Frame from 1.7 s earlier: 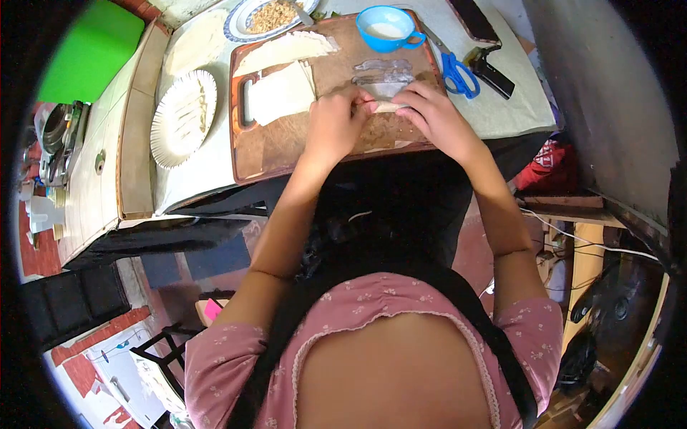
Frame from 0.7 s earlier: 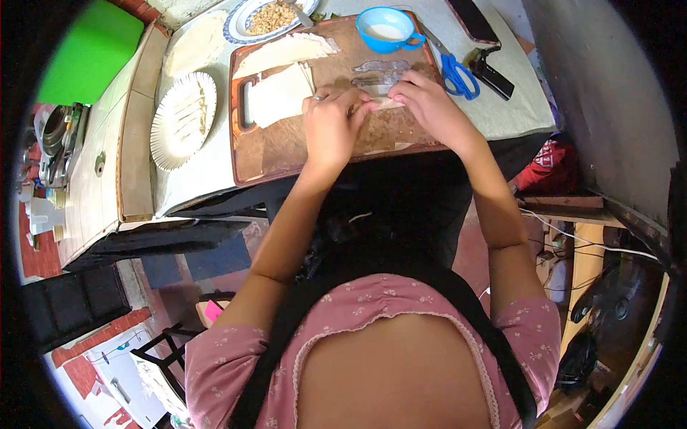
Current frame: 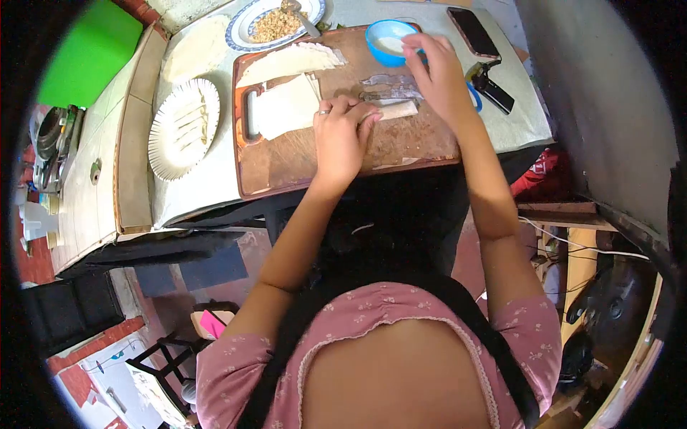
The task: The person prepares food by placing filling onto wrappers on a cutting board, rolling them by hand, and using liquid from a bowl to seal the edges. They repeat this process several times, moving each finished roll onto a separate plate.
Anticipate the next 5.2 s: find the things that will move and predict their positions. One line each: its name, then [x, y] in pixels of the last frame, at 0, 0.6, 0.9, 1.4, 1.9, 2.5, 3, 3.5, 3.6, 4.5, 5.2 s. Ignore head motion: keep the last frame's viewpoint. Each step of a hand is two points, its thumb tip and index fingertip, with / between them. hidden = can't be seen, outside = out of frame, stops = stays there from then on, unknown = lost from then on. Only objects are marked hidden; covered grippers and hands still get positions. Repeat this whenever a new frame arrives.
right hand: [401, 54]/[404, 52] [391, 56]/[394, 38] [402, 107]/[387, 89] [407, 115]/[396, 101] [388, 124]/[374, 104] [413, 106]/[398, 93] [406, 101]/[387, 88] [413, 110]/[397, 99] [420, 113]/[407, 100] [404, 116]/[404, 107] [402, 119]/[406, 106]

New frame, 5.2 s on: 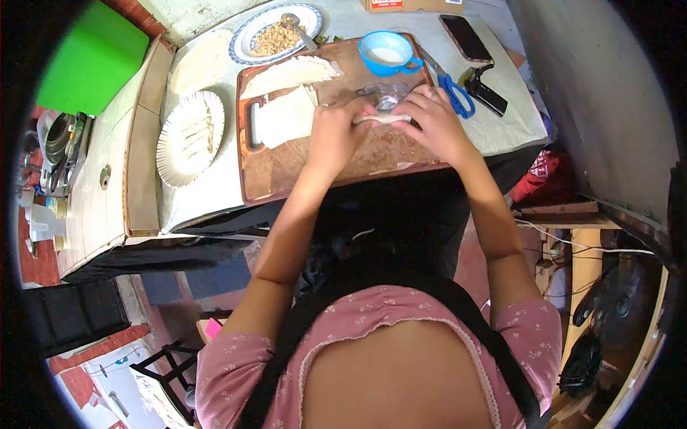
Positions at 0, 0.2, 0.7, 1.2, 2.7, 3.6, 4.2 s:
filled spring roll: [383, 118] [384, 128] [382, 128] [378, 122] [383, 131] [381, 131] [374, 134]
left hand: [377, 124]/[371, 112] [377, 135]/[372, 124] [367, 124]/[362, 122] [369, 128]/[364, 120] [371, 142]/[369, 127] [365, 143]/[365, 128] [362, 144]/[363, 126]
right hand: [396, 125]/[399, 113] [398, 136]/[399, 124] [398, 125]/[399, 117] [393, 114]/[394, 106] [403, 143]/[398, 129] [405, 137]/[402, 121] [393, 142]/[386, 124]

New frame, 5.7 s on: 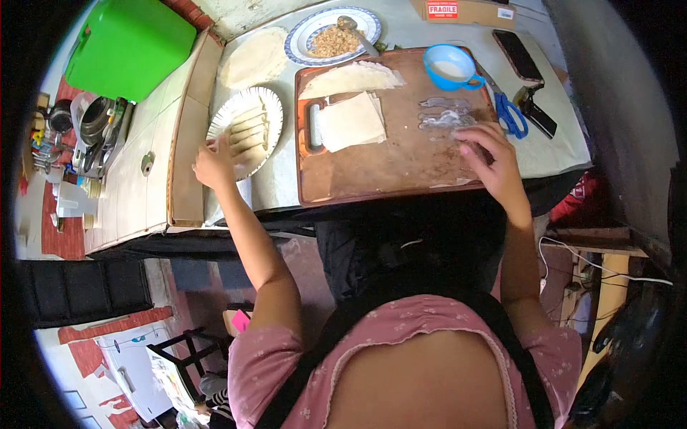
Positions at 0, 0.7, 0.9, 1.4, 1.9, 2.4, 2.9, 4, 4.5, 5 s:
square wrapper sheet: [351, 121] [351, 121] [351, 121] [358, 121] [359, 121] [433, 166] [450, 140] stops
curved wrapper strip: [351, 78] [351, 78] [351, 78] [351, 78] [351, 78] [351, 78] [351, 78] [354, 76] [394, 94] [443, 154]
left hand: [222, 137]/[213, 145] [352, 122]/[344, 102] [361, 109]/[352, 92] [368, 103]/[361, 96] [362, 98]/[358, 95] [435, 130]/[443, 114] [426, 118]/[425, 109] [372, 89]/[371, 82] [387, 105]/[390, 96] [418, 154]/[411, 139]
right hand: [463, 149]/[460, 136] [494, 173]/[490, 162] [491, 174]/[487, 163] [490, 179]/[487, 169] [492, 174]/[489, 165] [441, 167]/[449, 119] [460, 135]/[468, 107] [480, 133]/[480, 121] [456, 121]/[445, 110] [475, 153]/[473, 133]

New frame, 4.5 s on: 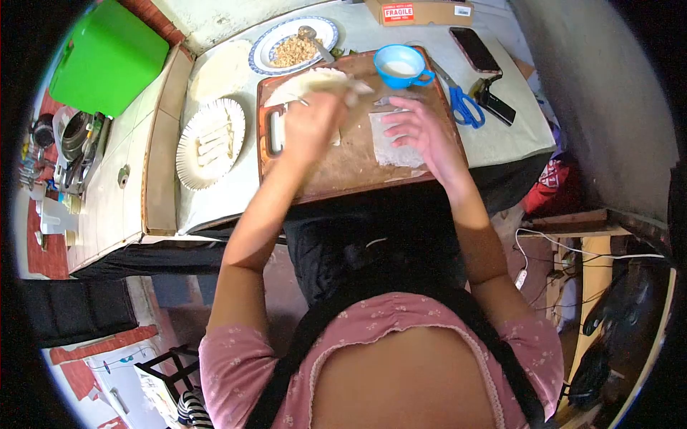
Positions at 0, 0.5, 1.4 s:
curved wrapper strip: [341, 94] [395, 148] [394, 149]
left hand: [337, 106]/[339, 97] [370, 151]/[363, 136] [366, 152]/[360, 132]
right hand: [402, 114]/[392, 105] [429, 145]/[426, 126] [430, 152]/[429, 144]

